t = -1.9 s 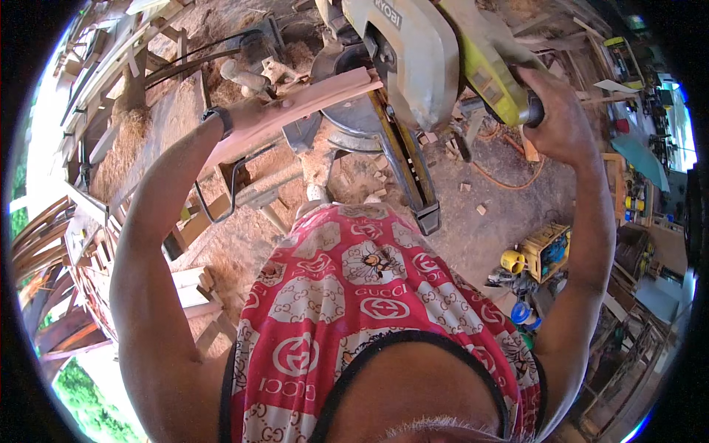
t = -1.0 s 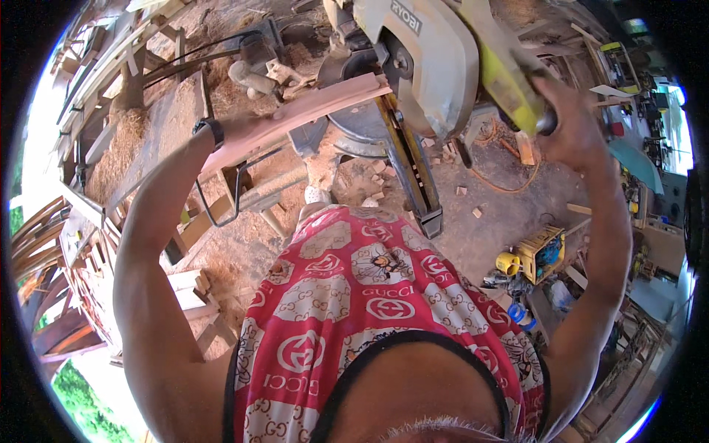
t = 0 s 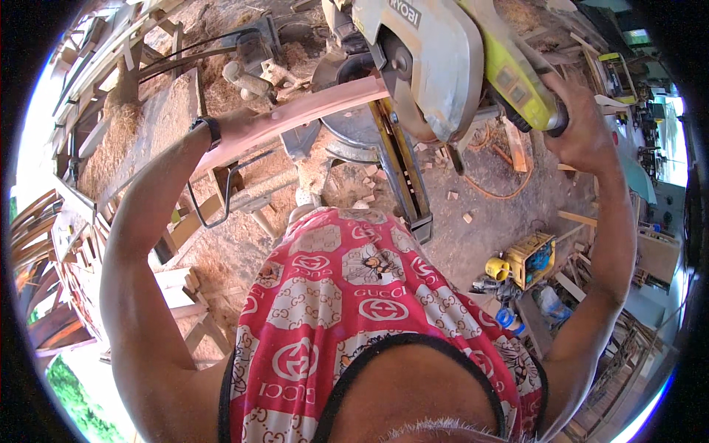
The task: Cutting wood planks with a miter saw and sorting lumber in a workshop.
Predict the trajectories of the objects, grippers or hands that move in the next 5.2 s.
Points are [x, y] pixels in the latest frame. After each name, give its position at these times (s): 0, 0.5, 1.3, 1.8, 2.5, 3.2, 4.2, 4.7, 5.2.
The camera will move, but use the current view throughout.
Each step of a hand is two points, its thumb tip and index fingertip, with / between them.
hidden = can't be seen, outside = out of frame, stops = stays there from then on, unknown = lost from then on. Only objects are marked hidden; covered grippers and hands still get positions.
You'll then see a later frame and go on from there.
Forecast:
Ryobi miter saw: [445, 64] [444, 67] [443, 71] [429, 79] [427, 14] hidden hidden hidden hidden
short reddish plank: [294, 111] [295, 110] [294, 111] [295, 112] [266, 163] [308, 394] [283, 399] stops
short reddish plank: [298, 120] [299, 118] [299, 119] [299, 121] [283, 166] [311, 399] [287, 407] [284, 409] [292, 430]
left hand: [277, 115]/[263, 125] [279, 113]/[264, 127] [278, 116]/[266, 122] [280, 117]/[268, 124] [265, 208]/[274, 212] [313, 386]/[316, 401] [298, 408]/[303, 414] [295, 405]/[302, 413] [298, 419]/[302, 425]
right hand: [548, 124]/[541, 79] [542, 132]/[533, 89] [529, 140]/[529, 92] [510, 148]/[510, 117] [490, 69]/[492, 40] [358, 151]/[328, 135] [211, 300]/[201, 305] [172, 312]/[167, 318] [175, 331]/[172, 337]

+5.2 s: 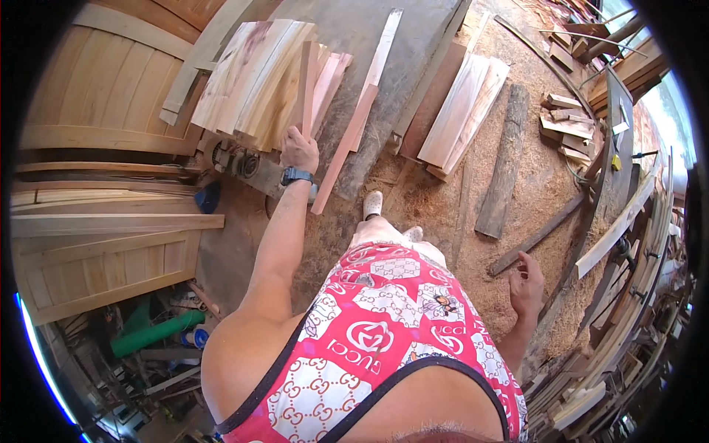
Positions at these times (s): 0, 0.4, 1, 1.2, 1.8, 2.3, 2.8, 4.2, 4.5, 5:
short reddish plank: [346, 147] [364, 128] [336, 105] [333, 105] [311, 161] [304, 150] [322, 154] [264, 164] [257, 162] [398, 128]
short reddish plank: [306, 105] [316, 101] [316, 101] [316, 101] [315, 105] [312, 95] [307, 72] [301, 57] [301, 57] hidden
left hand: [309, 135]/[297, 131] [344, 153]/[335, 146] [315, 131]/[310, 123] [315, 139]/[305, 131] [307, 195]/[293, 188] [309, 180]/[286, 160] [318, 187]/[298, 165] [284, 181]/[282, 170] [268, 192]/[260, 181] [382, 154]/[373, 142]
right hand: [515, 270]/[521, 252] [496, 252]/[503, 232] [430, 181]/[429, 161] [351, 154]/[358, 141] [324, 133]/[343, 130] [328, 130]/[336, 128] [324, 105]/[340, 95] [340, 81]/[343, 78] [379, 121]/[385, 104] [536, 303]/[539, 300]

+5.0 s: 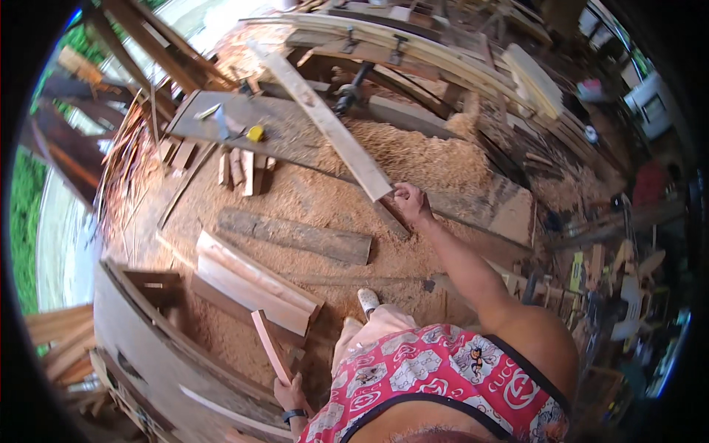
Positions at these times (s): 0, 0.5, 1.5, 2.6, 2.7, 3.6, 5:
short reddish plank: [276, 357] [301, 311] [349, 242] [344, 230] [343, 222] [352, 191] [365, 187]
long pale wood strip: [415, 42] [415, 42] [457, 49] [443, 27] [446, 21] [464, 50] [423, 107]
left hand: [298, 372]/[290, 379] [310, 336]/[299, 338] [359, 265]/[343, 270] [360, 251]/[346, 259] [361, 241]/[344, 251] [365, 204]/[354, 211] [376, 202]/[369, 209]
right hand: [399, 191]/[396, 186] [439, 251]/[439, 249] [521, 115]/[524, 103] [538, 61]/[539, 53] [542, 54]/[542, 46] [531, 120]/[534, 108] [470, 163]/[470, 162]

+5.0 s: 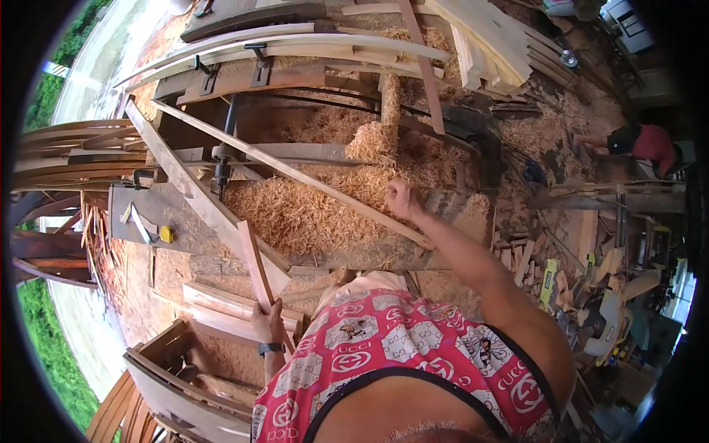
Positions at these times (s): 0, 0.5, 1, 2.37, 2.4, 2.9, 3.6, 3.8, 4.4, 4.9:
short reddish plank: [263, 284] [263, 297] [275, 301] [275, 292] [274, 289] [277, 295] [279, 282] [273, 299] [280, 311] [280, 305]
long pale wood strip: [299, 40] [288, 35] [271, 43] [302, 167] [304, 165] [319, 158] [282, 160] stops
long pale wood strip: [227, 40] [227, 40] [227, 40] [227, 40] [227, 40] [227, 40] [227, 40] [227, 40] [225, 40] [213, 41]
left hand: [277, 297]/[273, 304] [283, 315]/[278, 322] [294, 319]/[285, 325] [293, 305]/[286, 311] [293, 306]/[286, 312] [292, 306]/[287, 313] [299, 303]/[289, 308] [294, 320]/[287, 328] [302, 330]/[296, 339] [303, 325]/[296, 333]
right hand: [388, 190]/[390, 185] [417, 57]/[419, 34] [405, 50]/[404, 40] [405, 241]/[408, 234] [405, 238]/[408, 232] [419, 225]/[416, 205] [414, 135]/[414, 118] [384, 76]/[381, 62] [304, 44]/[314, 19] [317, 30]/[318, 24]

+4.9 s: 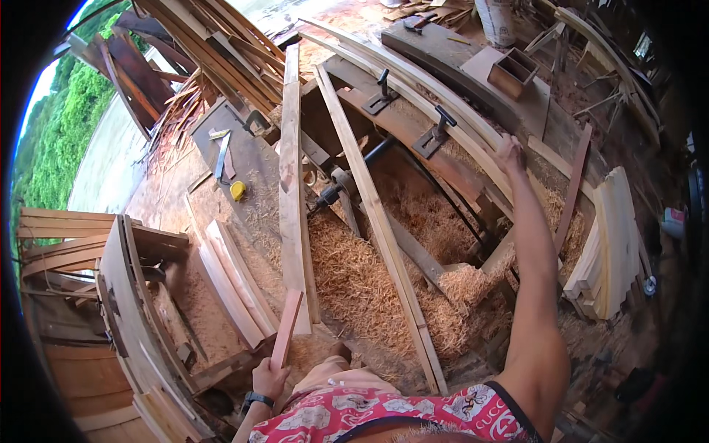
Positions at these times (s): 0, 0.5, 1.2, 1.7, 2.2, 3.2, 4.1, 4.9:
short reddish plank: [284, 336] [301, 323] [303, 329] [293, 323] [302, 328] [300, 328] [314, 292] [363, 264]
long pale wood strip: [415, 73] [429, 139] [398, 225] [420, 248] stops
long pale wood strip: [427, 109] [427, 109] [427, 109] [454, 129] [431, 111] [443, 99] [401, 246] [393, 294]
left hand: [288, 366]/[277, 364] [300, 353]/[289, 349] [303, 359]/[290, 356] [291, 356]/[281, 353] [300, 360]/[288, 356] [299, 359]/[288, 354] [315, 323]/[308, 314] [379, 272]/[380, 263]
right hand: [501, 142]/[505, 136] [512, 258]/[496, 250] [446, 369]/[458, 353] [527, 210]/[536, 195] [502, 186]/[508, 164] [514, 170]/[518, 174] [429, 409]/[410, 404] outside/[389, 442]

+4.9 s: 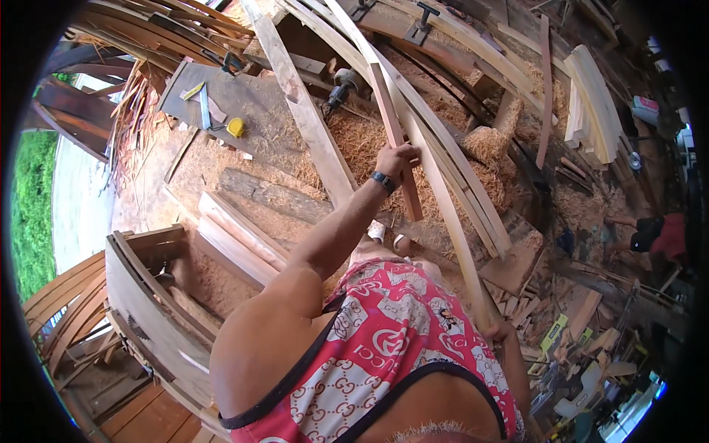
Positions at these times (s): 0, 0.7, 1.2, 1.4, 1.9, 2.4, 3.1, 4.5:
short reddish plank: [395, 142] [385, 192] [360, 188] [368, 188] [375, 176] [361, 181] [341, 214] [356, 226]
long pale wood strip: [429, 166] [402, 191] [400, 198] [416, 215] [418, 194] [398, 160] [420, 165] [420, 165]
left hand: [415, 143]/[411, 137] [411, 202]/[408, 199] [378, 194]/[385, 188] [384, 179]/[391, 175] [391, 171]/[394, 167] [373, 175]/[377, 173] [351, 208]/[347, 200] [367, 223]/[361, 216]
right hand: [481, 332]/[470, 328] [499, 343]/[504, 323] [490, 321]/[496, 303] [489, 324]/[495, 312] [501, 297]/[504, 287] [495, 267]/[499, 258] [531, 105]/[534, 97] [537, 102]/[539, 102]

